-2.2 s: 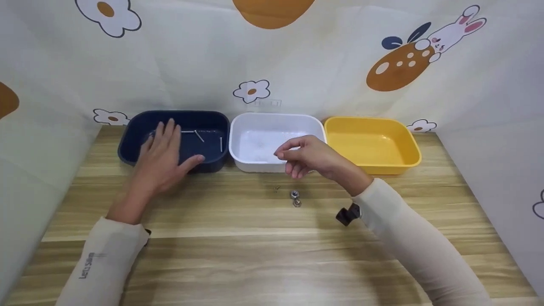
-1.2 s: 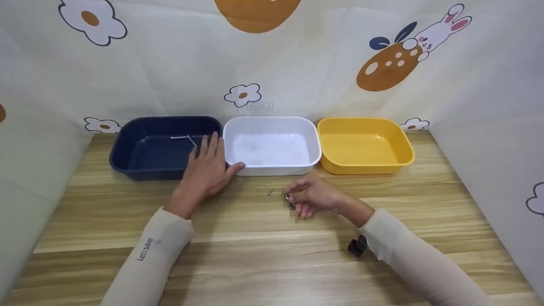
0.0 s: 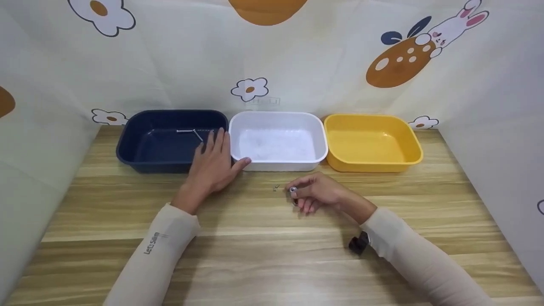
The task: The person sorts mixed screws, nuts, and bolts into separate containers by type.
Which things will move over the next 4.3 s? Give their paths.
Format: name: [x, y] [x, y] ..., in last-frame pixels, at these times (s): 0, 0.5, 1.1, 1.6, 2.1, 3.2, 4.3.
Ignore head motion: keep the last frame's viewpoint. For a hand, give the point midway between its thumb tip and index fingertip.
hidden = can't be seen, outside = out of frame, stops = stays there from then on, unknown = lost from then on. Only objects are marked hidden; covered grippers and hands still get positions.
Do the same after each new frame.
right hand: [285, 194] [281, 163] [272, 133] [267, 135] [267, 139] [270, 152] [290, 189]

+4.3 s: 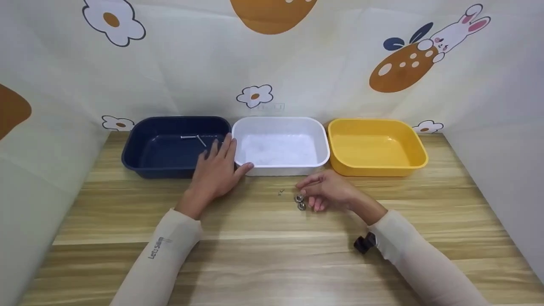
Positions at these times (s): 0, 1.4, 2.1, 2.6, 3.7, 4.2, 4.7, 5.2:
silver flange nut: [299, 199] [299, 197] [298, 197] [294, 189] [279, 135] [275, 141] [279, 147] [279, 147]
right hand: [295, 193] [292, 200] [292, 202] [288, 194] [273, 141] stops

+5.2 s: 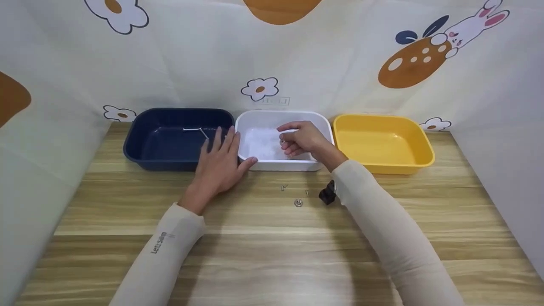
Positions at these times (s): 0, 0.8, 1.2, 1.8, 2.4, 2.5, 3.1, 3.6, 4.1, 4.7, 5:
silver flange nut: [298, 203] [298, 203] [298, 203] [298, 203] [300, 204] [300, 204] [298, 204] [297, 189] [290, 164] [282, 136] [284, 137]
right hand: [275, 137] [283, 153] [289, 174] [293, 200] [294, 209] [294, 210] [292, 210] [291, 194] [286, 168] [278, 140] [278, 141]

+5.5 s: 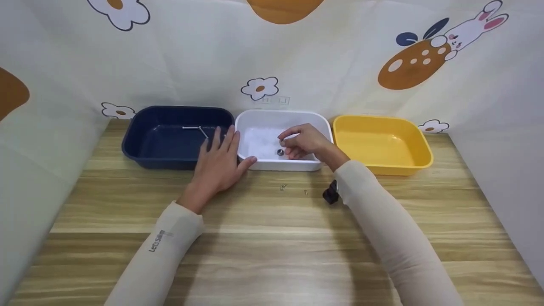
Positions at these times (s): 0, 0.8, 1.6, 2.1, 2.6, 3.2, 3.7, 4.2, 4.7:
left hand: [244, 147] [243, 147] [251, 145] [287, 198] [303, 193] [304, 196] [302, 201] [302, 203] [322, 195]
right hand: [277, 145] [288, 129] [400, 133] [418, 149] [411, 148] stops

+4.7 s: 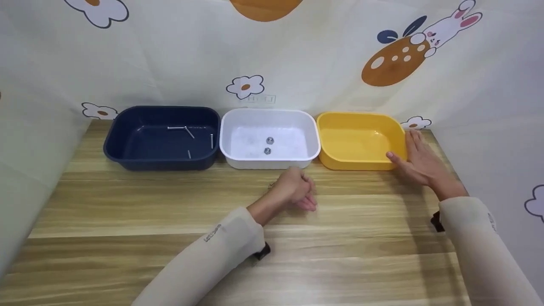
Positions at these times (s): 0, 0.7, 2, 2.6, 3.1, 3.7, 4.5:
left hand: [309, 192] [337, 152] [348, 161] [317, 179] [272, 185] [269, 190] [270, 191]

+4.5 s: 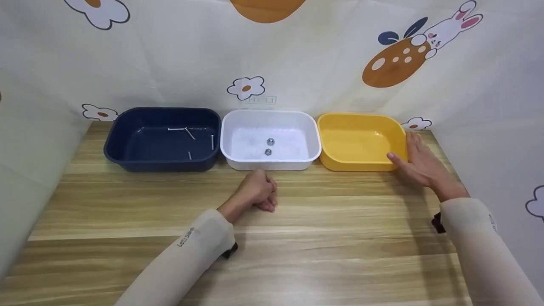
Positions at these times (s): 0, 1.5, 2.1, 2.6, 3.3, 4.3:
left hand: [270, 193] [341, 164] [339, 154] [338, 155] [308, 177] [266, 191]

